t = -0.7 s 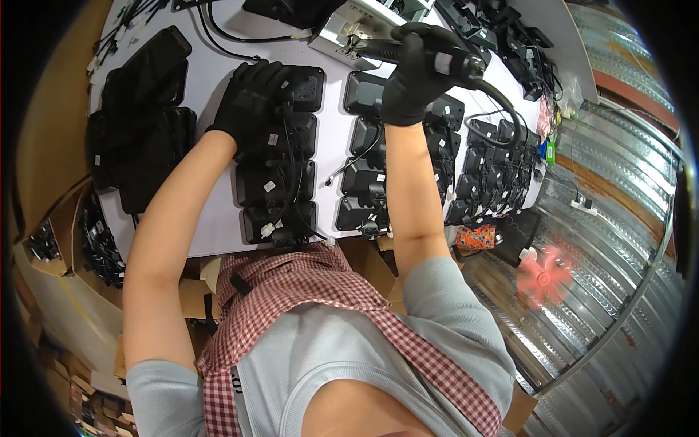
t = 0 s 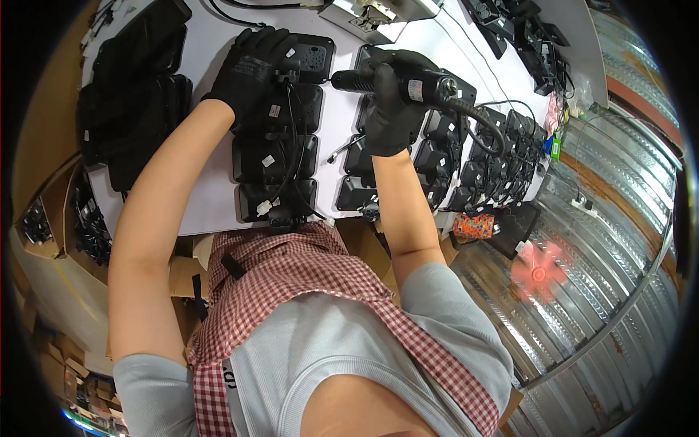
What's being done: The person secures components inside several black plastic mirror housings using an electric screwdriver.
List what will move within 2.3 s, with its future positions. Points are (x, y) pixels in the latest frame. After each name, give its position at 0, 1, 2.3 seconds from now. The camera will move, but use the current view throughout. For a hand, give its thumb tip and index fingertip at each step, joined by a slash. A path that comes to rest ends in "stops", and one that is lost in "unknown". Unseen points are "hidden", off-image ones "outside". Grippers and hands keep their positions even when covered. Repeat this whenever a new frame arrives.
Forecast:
black corded electric screwdriver: (404, 85) (444, 31) (344, 161)
left hand: (280, 76)/(294, 36) (282, 72)/(297, 35) (247, 125)/(267, 94)
right hand: (378, 67)/(390, 56) (427, 4)/outside (315, 140)/(319, 122)

